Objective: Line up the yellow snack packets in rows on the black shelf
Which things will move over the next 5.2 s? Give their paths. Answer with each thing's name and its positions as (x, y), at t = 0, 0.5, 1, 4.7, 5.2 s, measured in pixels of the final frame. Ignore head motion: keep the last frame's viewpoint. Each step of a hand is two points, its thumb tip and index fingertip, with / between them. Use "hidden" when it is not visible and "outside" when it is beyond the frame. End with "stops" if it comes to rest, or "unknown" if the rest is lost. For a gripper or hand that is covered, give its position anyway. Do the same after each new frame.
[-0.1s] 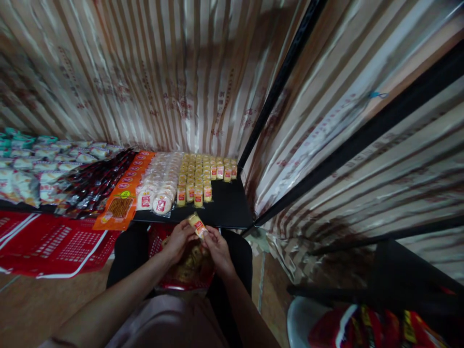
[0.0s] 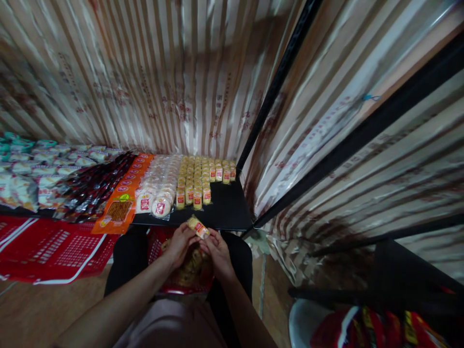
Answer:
yellow snack packet with red label: (199, 228) (213, 226) (224, 210) (214, 179) (214, 179)
left hand: (200, 230)/(197, 225) (214, 231)/(211, 227) (221, 217)/(217, 211) unknown
right hand: (205, 233)/(206, 229) (220, 218)/(223, 214) (225, 212)/(225, 208) unknown

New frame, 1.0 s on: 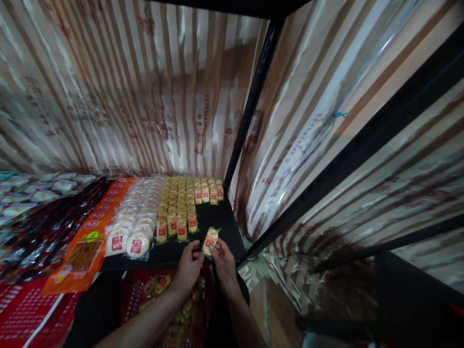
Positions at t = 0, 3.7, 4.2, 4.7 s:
yellow snack packet with red label: (210, 241) (199, 200) stops

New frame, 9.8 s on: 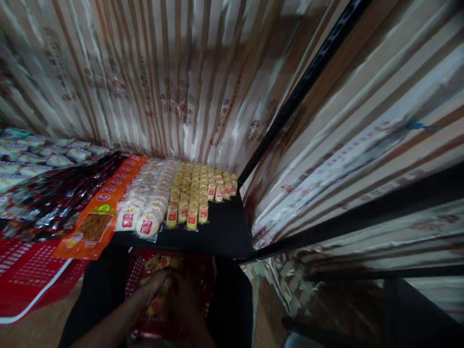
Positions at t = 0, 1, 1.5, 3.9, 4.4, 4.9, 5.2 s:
yellow snack packet with red label: hidden (202, 255) (227, 226) (212, 197) stops
left hand: (170, 271)/(174, 281) (209, 259)/(205, 264) (223, 232)/(223, 226) unknown
right hand: (175, 289)/(169, 272) (205, 262)/(202, 254) (227, 232)/(228, 227) (209, 214)/(206, 201) unknown

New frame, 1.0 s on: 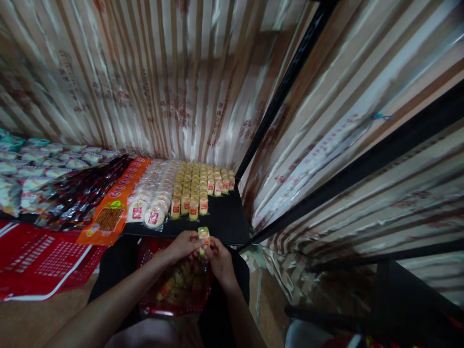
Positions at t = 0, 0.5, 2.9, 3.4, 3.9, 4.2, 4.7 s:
yellow snack packet with red label: (204, 239) (226, 215) (213, 192) stops
left hand: (209, 240)/(206, 246) (221, 219)/(222, 215) unknown
right hand: (206, 243)/(204, 238) (226, 219)/(226, 216) (210, 207)/(207, 195) unknown

